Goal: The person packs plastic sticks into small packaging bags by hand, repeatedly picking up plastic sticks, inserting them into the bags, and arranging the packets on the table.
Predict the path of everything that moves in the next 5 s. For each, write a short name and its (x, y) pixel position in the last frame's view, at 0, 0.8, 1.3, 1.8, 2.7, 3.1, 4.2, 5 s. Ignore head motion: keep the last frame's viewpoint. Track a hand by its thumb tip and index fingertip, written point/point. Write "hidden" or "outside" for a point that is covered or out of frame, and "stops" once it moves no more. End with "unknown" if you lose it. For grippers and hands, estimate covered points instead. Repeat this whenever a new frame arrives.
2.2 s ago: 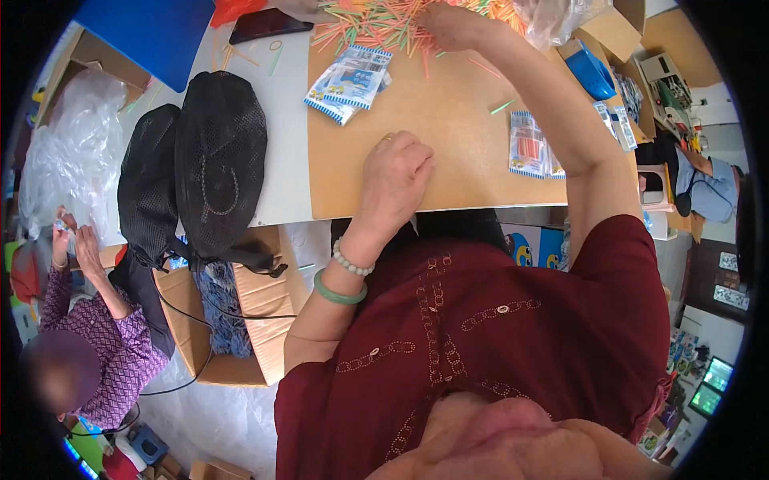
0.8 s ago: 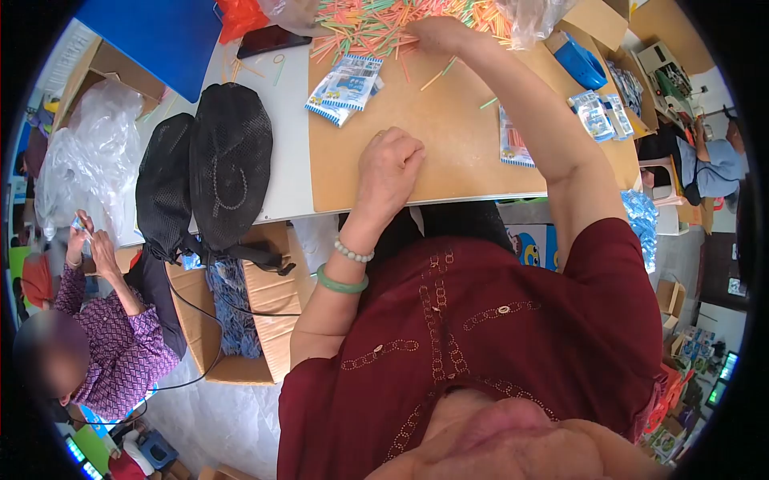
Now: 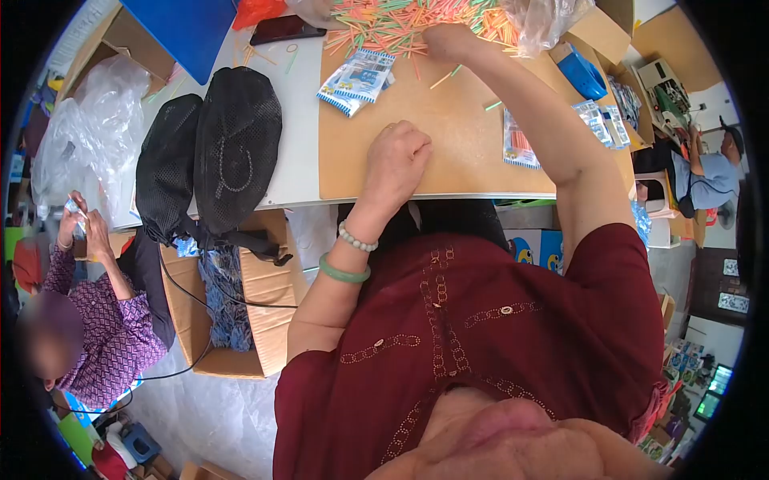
blue and white packaging bag: (364, 74) (364, 74) (364, 74) (364, 74) (363, 71) (365, 65) (445, 133) (482, 167)
bunch of colored plastic sticks: (422, 43) hidden hidden (448, 129) (469, 124) (465, 129) (477, 122) (531, 140)
left hand: (428, 149)/(426, 150) (442, 90)/(439, 78) (443, 97)/(437, 88) (345, 68)/(325, 64) (354, 56)/(345, 56) (349, 51)/(339, 55) (437, 117)/(436, 122) (470, 153)/(468, 152)
right hand: (438, 50)/(434, 47) (418, 107)/(412, 99) (410, 124)/(404, 114) (428, 126)/(423, 120) (442, 125)/(437, 116) (444, 123)/(437, 113) (459, 123)/(451, 120) (516, 103)/(508, 104)

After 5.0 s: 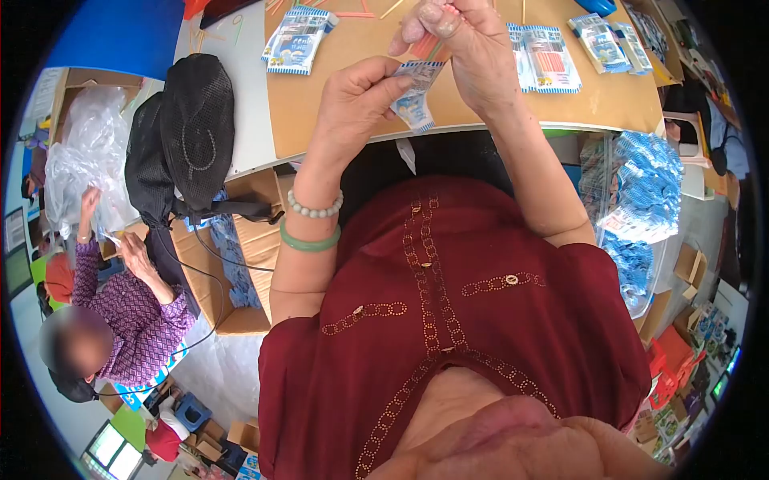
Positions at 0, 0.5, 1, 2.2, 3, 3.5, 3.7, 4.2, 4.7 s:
blue and white packaging bag: (413, 96) (419, 101) (401, 87) (498, 45) (492, 62) stops
bunch of colored plastic sticks: (429, 46) (443, 55) (404, 79) (501, 55) (496, 67) stops
left hand: (410, 81)/(412, 81) (411, 87)/(412, 86) (393, 63)/(401, 58) (380, 46)/(383, 39) (383, 73)/(382, 63) (413, 50)/(396, 33) (435, 12)/outside (375, 3)/(369, 2) outside
right hand: (432, 6)/(429, 11) (461, 31)/(455, 27) (408, 55)/(394, 38) (508, 47)/(508, 36) (419, 43)/(419, 35) (466, 24)/outside outside outside outside

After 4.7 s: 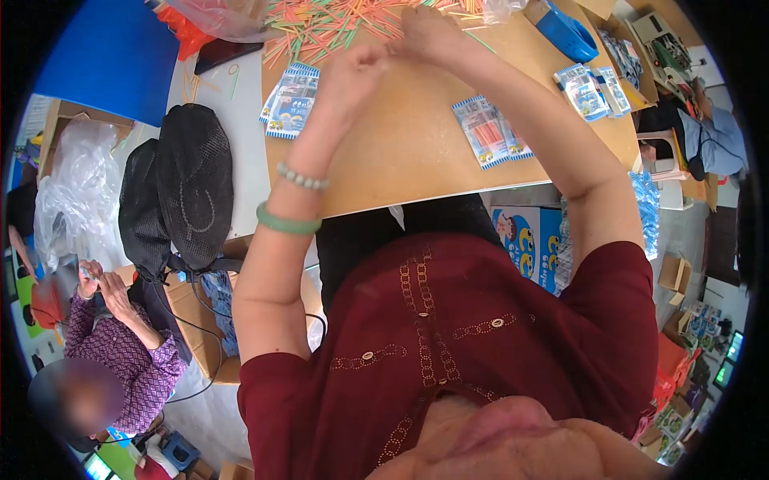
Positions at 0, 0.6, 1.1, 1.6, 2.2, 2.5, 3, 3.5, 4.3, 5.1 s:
blue and white packaging bag: (294, 101) (294, 101) (294, 101) (294, 101) (294, 101) (296, 103) (336, 133) (310, 109) (368, 142) (401, 164)
bunch of colored plastic sticks: hidden hidden (390, 20) hidden hidden hidden (413, 103) (405, 114) (424, 122) (454, 134)
left hand: (385, 63)/(383, 59) (363, 150)/(363, 146) (358, 147)/(357, 141) (392, 96)/(382, 75) (296, 108)/(271, 97) (291, 107)/(265, 98) (341, 128)/(334, 112) (292, 111)/(292, 111) (366, 130)/(365, 140) (396, 155)/(393, 156)
right hand: (405, 28)/(412, 16) (411, 9)/(414, 5) (378, 11)/(367, 15) (368, 120)/(365, 105) (457, 82)/(464, 81) (436, 61)/(443, 60) (395, 106)/(393, 100) (390, 122)/(385, 117) (410, 129)/(405, 128) (488, 86)/(465, 96)

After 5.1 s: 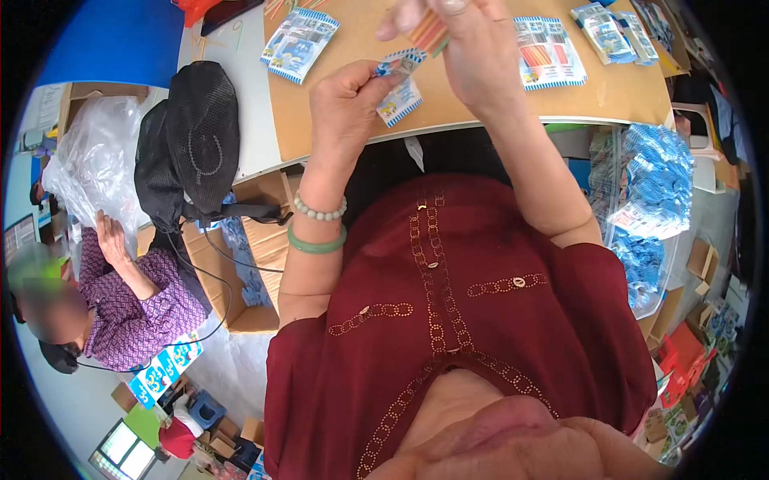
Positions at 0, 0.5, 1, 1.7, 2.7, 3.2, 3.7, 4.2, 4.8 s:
blue and white packaging bag: (399, 86) (385, 81) outside (417, 104) (389, 93) (360, 92) (398, 43) (400, 73) (419, 59)
bunch of colored plastic sticks: (429, 31) (439, 55) outside (418, 54) (380, 62) (346, 84) (390, 37) (412, 53) (422, 65)
left hand: (391, 76)/(389, 78) (374, 79)/(371, 76) outside (410, 97)/(409, 91) (371, 88)/(376, 79) (373, 97)/(363, 78) (404, 61)/(396, 41) (401, 67)/(405, 53) (411, 71)/(409, 52)
right hand: outside (423, 53)/(422, 62) outside (419, 21)/(418, 27) (381, 47)/(363, 49) (353, 67)/(338, 64) (415, 50)/(406, 41) (436, 55)/(430, 51) (431, 67)/(420, 52)

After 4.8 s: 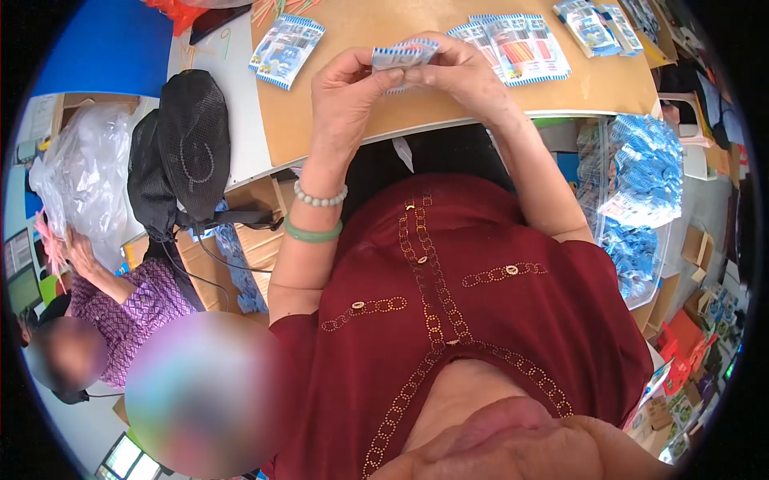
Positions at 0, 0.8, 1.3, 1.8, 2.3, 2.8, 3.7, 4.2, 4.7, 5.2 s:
blue and white packaging bag: (402, 60) (402, 65) (498, 52) (521, 31) (511, 32) stops
bunch of colored plastic sticks: (405, 65) (397, 74) (496, 57) hidden hidden hidden hidden hidden hidden (525, 36)
left hand: (394, 72)/(392, 53) (400, 64)/(400, 55) (452, 53)/(450, 49) (500, 32)/(503, 29) (427, 56)/(427, 48) (374, 81)/(377, 73) (373, 84)/(373, 77) (370, 86)/(370, 79) (373, 84)/(373, 75) (391, 56)/(389, 50)
right hand: (415, 67)/(403, 53) (413, 77)/(403, 69) (514, 46)/(523, 27) (505, 51)/(508, 22) outside outside outside outside outside (402, 2)/(388, 1)

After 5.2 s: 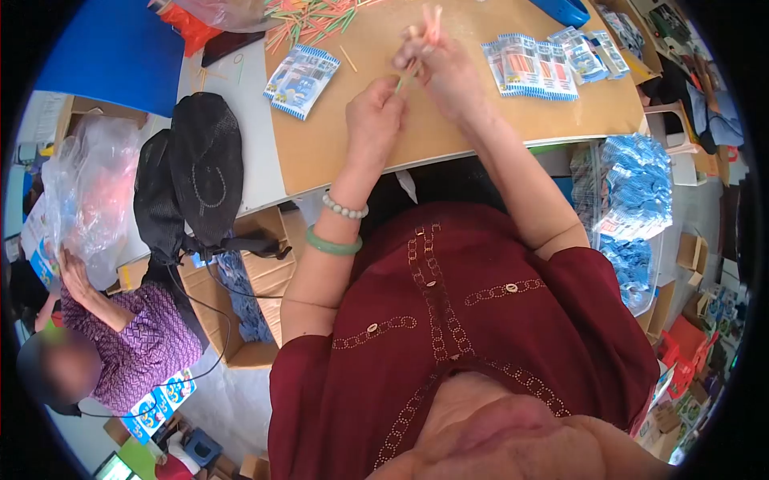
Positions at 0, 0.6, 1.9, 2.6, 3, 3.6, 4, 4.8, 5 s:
bunch of colored plastic sticks: (427, 32) (381, 56) outside hidden hidden hidden hidden hidden (426, 92)
left hand: (404, 92)/(401, 86) (392, 96)/(397, 92) (355, 110)/(354, 103) (416, 68)/(405, 42) (441, 89)/(430, 66) (446, 111)/(428, 78) (447, 113)/(427, 77) (282, 97)/(263, 91) (302, 83)/(281, 74)
right hand: (417, 41)/(405, 38) (377, 59)/(374, 55) outside (396, 85)/(391, 74) (395, 98)/(392, 72) (392, 119)/(387, 83) (391, 122)/(381, 92) (409, 106)/(408, 103) (414, 101)/(414, 101)

